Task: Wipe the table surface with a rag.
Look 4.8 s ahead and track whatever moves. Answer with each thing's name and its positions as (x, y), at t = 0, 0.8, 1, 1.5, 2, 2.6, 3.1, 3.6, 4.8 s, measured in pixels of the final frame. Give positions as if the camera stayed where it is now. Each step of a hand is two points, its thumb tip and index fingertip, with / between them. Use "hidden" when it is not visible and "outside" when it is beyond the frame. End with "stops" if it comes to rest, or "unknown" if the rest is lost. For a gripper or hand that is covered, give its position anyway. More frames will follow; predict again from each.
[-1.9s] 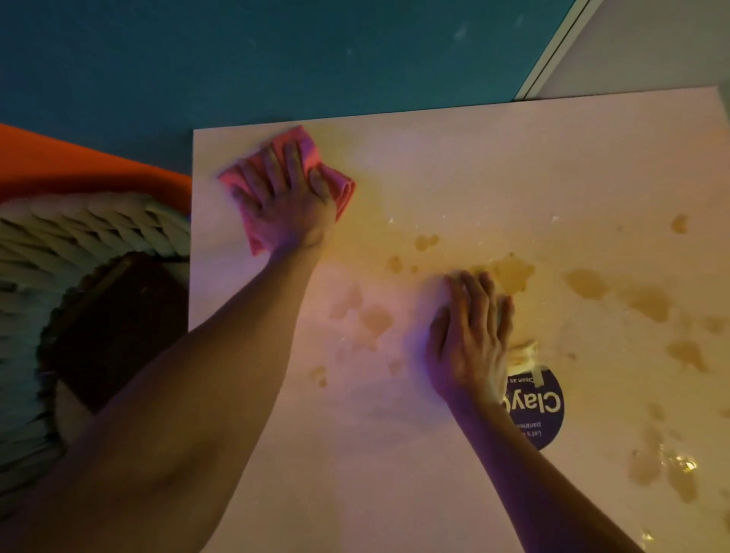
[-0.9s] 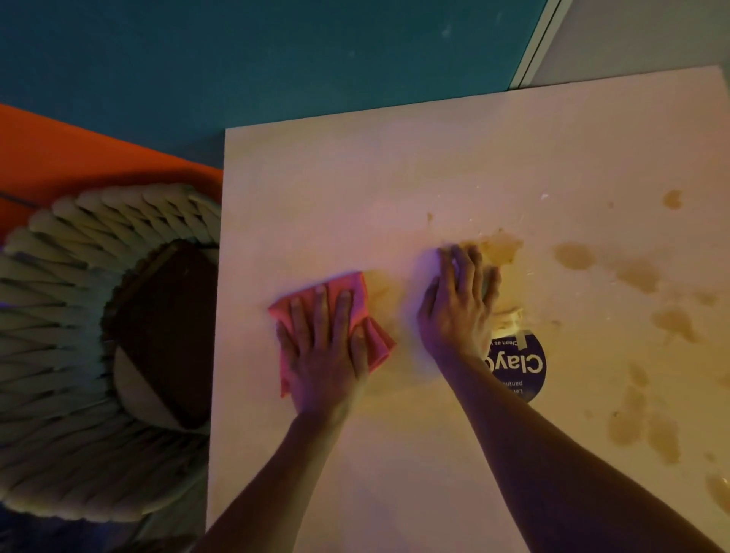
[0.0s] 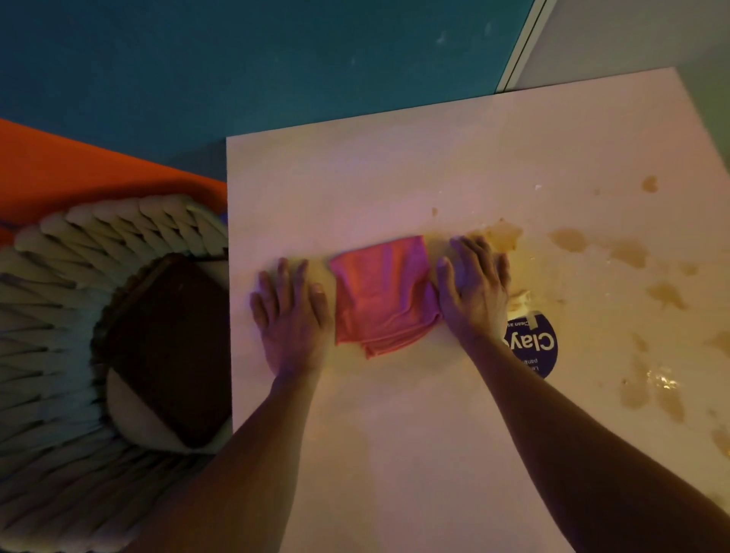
pink rag: (384, 294) (403, 318) (430, 371) (434, 359) (431, 244) (455, 146) (554, 164) (542, 165) (591, 212)
left hand: (313, 293)/(298, 268) (309, 292)/(299, 268) (311, 294)/(299, 268) (312, 294)/(298, 268) (347, 262)/(324, 242) (381, 214)/(366, 190) (382, 213)/(367, 187) (383, 208)/(365, 187) (406, 229)/(384, 209)
right hand: (446, 259)/(454, 243) (381, 318)/(397, 283) (405, 375)/(426, 337) (396, 355)/(424, 317) (396, 248)/(410, 212) (427, 144)/(431, 115) (525, 158)/(545, 128) (508, 154)/(534, 128) (562, 213)/(568, 179)

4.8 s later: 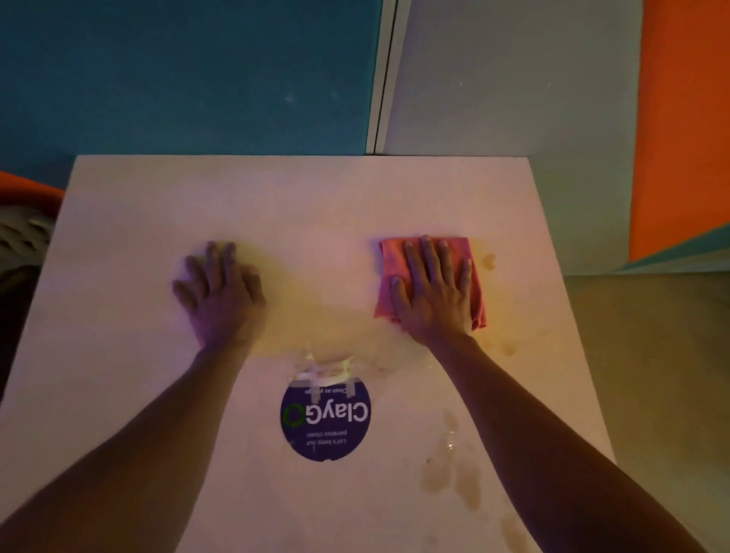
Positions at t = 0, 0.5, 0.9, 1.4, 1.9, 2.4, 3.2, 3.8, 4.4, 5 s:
pink rag: (430, 283) (448, 229) (478, 203) (472, 196) (458, 287) (494, 256) (479, 440) (458, 367) (437, 424) (438, 383)
left hand: (247, 277)/(230, 253) (336, 275)/(316, 250) (333, 275)/(316, 248) (332, 275)/(315, 247) (332, 276)/(316, 249) (331, 277)/(316, 248) (334, 281)/(323, 257) (335, 353)/(324, 320) stops
right hand: (399, 281)/(413, 247) (421, 230)/(430, 199) (451, 200)/(464, 174) (444, 185)/(467, 165) (426, 294)/(436, 260) (466, 250)/(483, 223) (443, 448)/(452, 401) (424, 354)/(446, 320) (402, 412)/(420, 372) (400, 379)/(420, 343)

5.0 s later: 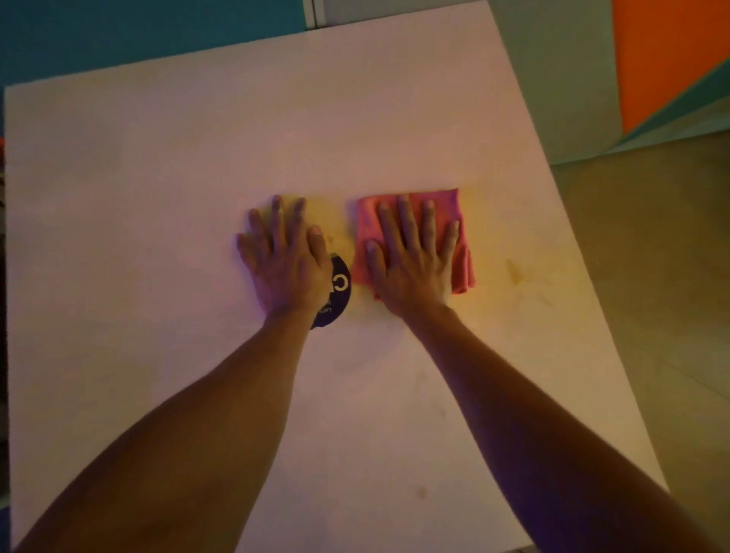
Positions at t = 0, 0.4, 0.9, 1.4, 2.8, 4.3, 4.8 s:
pink rag: (413, 243) (433, 299) (461, 244) (483, 212) (520, 293) (428, 384) (485, 417)
left hand: (308, 234)/(294, 207) (314, 235)/(299, 210) (362, 259)/(343, 228) (361, 258)/(343, 229) (355, 360)/(339, 327) (273, 457)/(252, 420) (271, 459)/(252, 421)
right hand: (375, 244)/(390, 210) (396, 300)/(405, 261) (423, 246)/(432, 211) (450, 214)/(457, 179) (482, 291)/(494, 251) (388, 400)/(391, 355) (443, 413)/(460, 369)

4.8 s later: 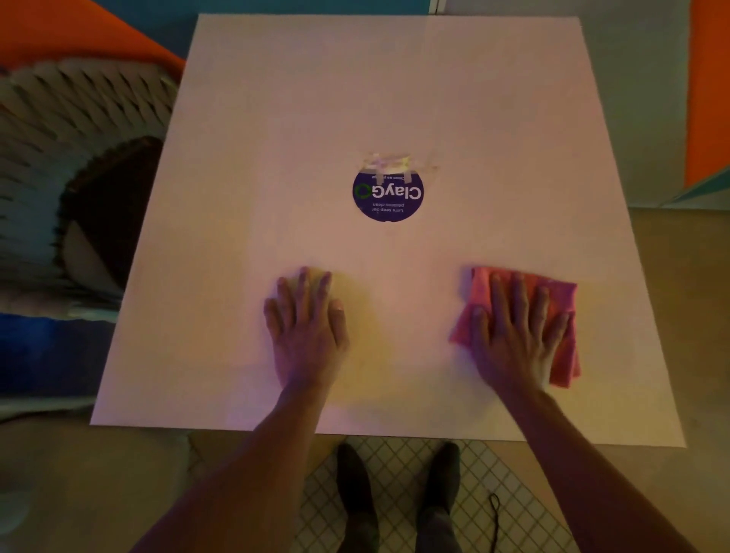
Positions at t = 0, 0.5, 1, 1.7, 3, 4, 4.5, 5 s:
pink rag: (519, 326) (415, 281) (528, 342) (451, 395) (341, 304) (611, 377) (615, 277) (600, 347)
left hand: (330, 306)/(321, 277) (333, 307)/(323, 277) (329, 306)/(322, 278) (221, 325)/(208, 296) (212, 326)/(203, 295) (425, 297)/(407, 266) stops
right hand: (482, 315)/(503, 285) (382, 284)/(394, 252) (488, 333)/(508, 302) (414, 395)/(431, 353) (304, 306)/(322, 273) (572, 367)/(593, 336) (579, 271)/(605, 246) (559, 341)/(576, 306)

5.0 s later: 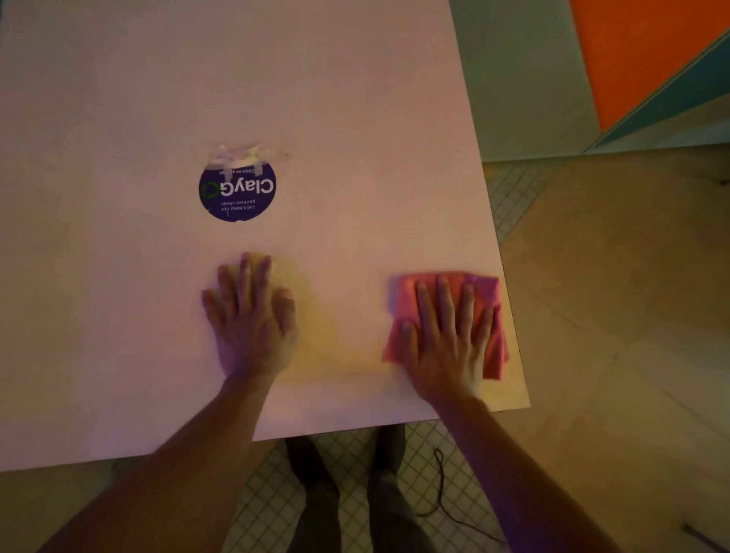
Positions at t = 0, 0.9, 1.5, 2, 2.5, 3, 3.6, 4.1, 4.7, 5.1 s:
pink rag: (448, 325) (472, 378) (494, 309) (488, 355) (428, 363) (398, 267) (347, 374) (338, 382) (348, 382) (352, 389)
left hand: (279, 296)/(260, 264) (277, 298)/(262, 264) (276, 298)/(262, 264) (275, 296)/(261, 264) (275, 296)/(261, 263) (273, 297)/(259, 264) (268, 327)/(260, 297) (158, 450)/(157, 412) (278, 400)/(271, 355) (317, 370)/(317, 309)
right hand: (411, 324)/(428, 286) (438, 367)/(469, 336) (477, 287)/(513, 271) (459, 338)/(496, 312) (393, 357)/(422, 324) (363, 263)/(386, 234) (311, 383)/(325, 342) (352, 396)/(359, 364) (370, 338)/(380, 319) (353, 339)/(360, 342)

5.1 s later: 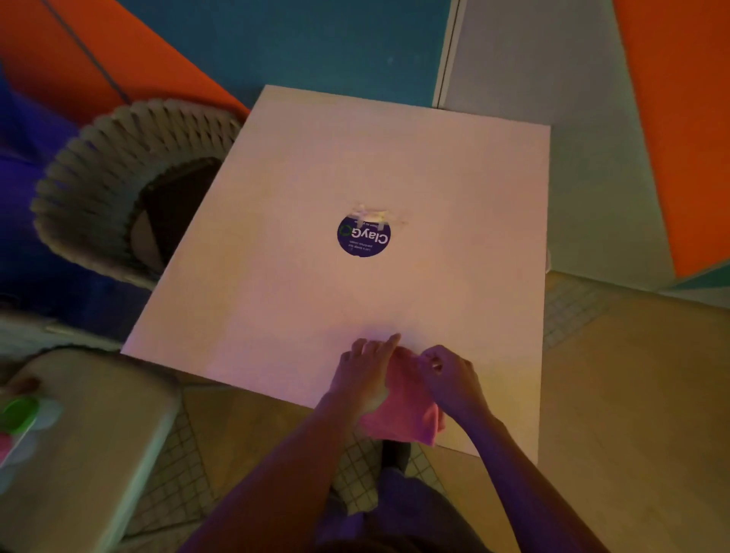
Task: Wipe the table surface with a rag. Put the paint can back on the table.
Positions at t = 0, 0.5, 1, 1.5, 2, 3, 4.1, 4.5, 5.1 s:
pink rag: (403, 396) (343, 390) (152, 385) (2, 320) (61, 222) (164, 216) (180, 221) (150, 209) (57, 219)
left hand: (381, 374)/(394, 332) (315, 383)/(320, 373) (136, 387)/(149, 374) (1, 313)/(7, 304) (53, 221)/(54, 214) (150, 213)/(152, 214) (172, 223)/(166, 217) (147, 215)/(137, 203) outside
right hand: (417, 358)/(420, 363) (358, 353)/(352, 350) (193, 341)/(182, 341) (72, 271)/(75, 268) (105, 195)/(114, 197) (180, 198)/(186, 198) (195, 217)/(200, 201) (163, 213)/(163, 199) outside/(5, 231)

